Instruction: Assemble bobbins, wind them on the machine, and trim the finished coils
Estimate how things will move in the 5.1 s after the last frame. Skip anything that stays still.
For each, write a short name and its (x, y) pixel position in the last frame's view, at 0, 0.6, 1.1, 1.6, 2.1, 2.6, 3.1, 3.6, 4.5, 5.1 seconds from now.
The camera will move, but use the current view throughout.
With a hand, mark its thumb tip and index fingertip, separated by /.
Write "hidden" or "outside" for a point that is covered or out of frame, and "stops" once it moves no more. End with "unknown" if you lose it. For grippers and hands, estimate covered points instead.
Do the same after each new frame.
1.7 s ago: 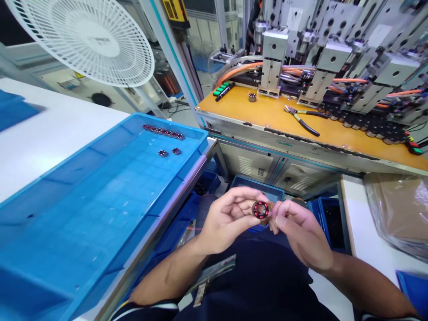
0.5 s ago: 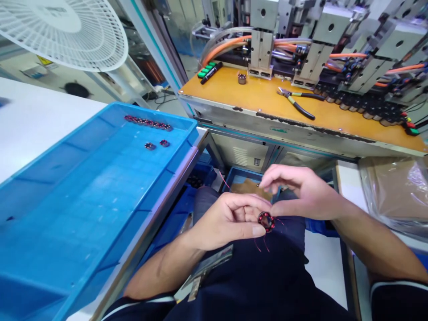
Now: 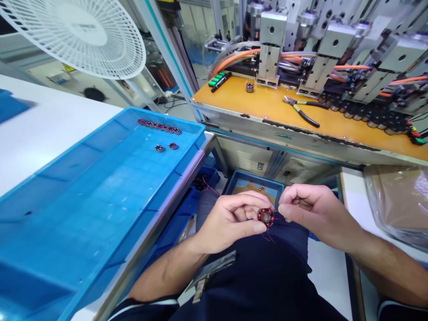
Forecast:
ring stator coil with red wire: (265, 217) (268, 226) (263, 229) (264, 232) (267, 222) (271, 217) (271, 226) (266, 224) hidden hidden
left hand: (267, 230)/(271, 211) (269, 250)/(275, 216) (267, 258)/(273, 224) (263, 255)/(271, 228) (271, 249)/(272, 206) (266, 241)/(260, 223) (268, 233)/(272, 222) (251, 218)/(269, 212) unknown
right hand: (275, 212)/(282, 215) (278, 222)/(279, 231) (287, 241)/(287, 239) (278, 239)/(273, 237) (282, 222)/(279, 227) (287, 219)/(282, 223) (285, 227)/(280, 235) (282, 222)/(279, 225) (288, 229)/(284, 220) unknown

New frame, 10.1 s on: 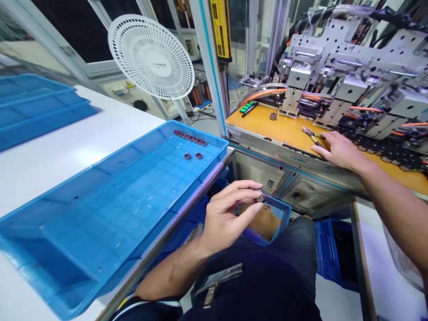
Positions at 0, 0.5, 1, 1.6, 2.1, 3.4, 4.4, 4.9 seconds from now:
ring stator coil with red wire: (259, 197) (270, 200) (274, 204) (271, 206) (270, 206) (267, 209) (179, 166) (178, 167)
cutting pliers with green and black handles: (317, 138) (305, 222) (291, 231) (291, 232) (302, 235) (291, 231) (319, 132) (319, 134)
left hand: (260, 206)/(262, 199) (269, 210)/(275, 200) (272, 215)/(280, 204) (271, 214)/(276, 204) (271, 219)/(261, 204) (267, 223)/(260, 205) (184, 159)/(183, 159) (201, 155)/(196, 151)
right hand: (312, 148)/(318, 138) (306, 233)/(300, 212) (296, 264)/(291, 223) (292, 252)/(287, 221) (307, 261)/(300, 223) (296, 259)/(288, 223) (317, 139)/(324, 132) (318, 142)/(322, 132)

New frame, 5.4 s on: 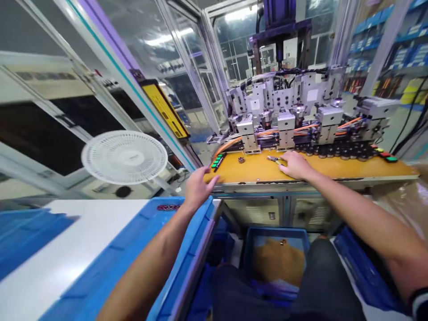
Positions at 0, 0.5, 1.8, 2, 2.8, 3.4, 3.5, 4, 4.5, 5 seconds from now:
ring stator coil with copper wire: (241, 160) (236, 171) (242, 271) (247, 271) (263, 270) (267, 277) (267, 282) (271, 289) (273, 293) (271, 302)
left hand: (218, 179)/(210, 171) (243, 175)/(231, 159) (251, 282)/(208, 254) (255, 283)/(214, 256) (263, 287)/(238, 250) (270, 296)/(265, 267) (269, 300)/(265, 269) (275, 313)/(269, 280) (278, 319)/(272, 288) outside/(270, 293)
right hand: (280, 166)/(280, 161) (279, 166)/(279, 161) outside (263, 313)/(263, 285) (273, 260)/(278, 272) (272, 270)/(284, 282) (282, 282)/(295, 288) (263, 268)/(275, 272) (273, 289)/(281, 293) (274, 294)/(281, 305)

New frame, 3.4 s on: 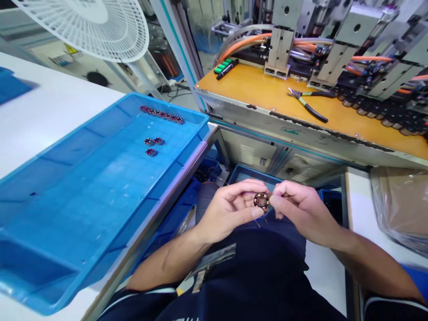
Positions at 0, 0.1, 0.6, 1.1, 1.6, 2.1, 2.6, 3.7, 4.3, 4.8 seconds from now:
ring stator coil with copper wire: (261, 202) (261, 205) (264, 211) (266, 215) (264, 221) (262, 220) (263, 224) (268, 205) (280, 224) (277, 219)
left hand: (264, 217)/(267, 193) (262, 219)/(266, 194) (265, 229)/(269, 205) (268, 234)/(272, 212) (267, 247)/(269, 215) (269, 251)/(271, 214) (260, 255)/(268, 222) (264, 224)/(267, 205) (266, 224)/(274, 219) (242, 245)/(245, 209)
right hand: (272, 198)/(279, 211) (279, 210)/(288, 218) (267, 193)/(276, 201) (271, 213)/(276, 217) (273, 217)/(276, 227) (276, 222)/(278, 232) (280, 231)/(275, 227) (283, 211)/(279, 216) (288, 220)/(283, 229) (290, 215)/(286, 220)

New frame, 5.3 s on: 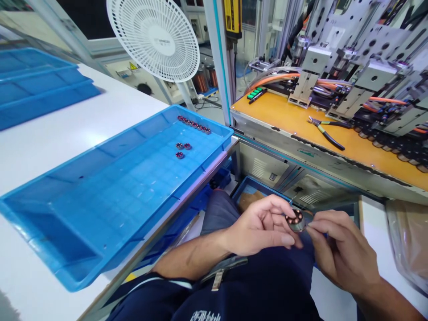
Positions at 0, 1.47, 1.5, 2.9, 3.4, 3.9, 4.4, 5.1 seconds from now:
ring stator coil with copper wire: (296, 220) (297, 214) (298, 212) (306, 211) (296, 211) (290, 211) (289, 215) (271, 198)
left hand: (293, 246)/(289, 221) (297, 228)/(293, 213) (297, 230)/(291, 214) (275, 197)/(274, 188) (300, 224)/(304, 206) (291, 221)/(297, 211) (290, 225)/(301, 218) (272, 208)/(277, 205)
right hand: (314, 227)/(311, 230) (315, 220)/(314, 224) (315, 218)/(313, 224) (304, 214)/(309, 207) (295, 227)/(301, 215) (321, 219)/(320, 219) (306, 219)/(304, 230) (317, 138)/(324, 131)

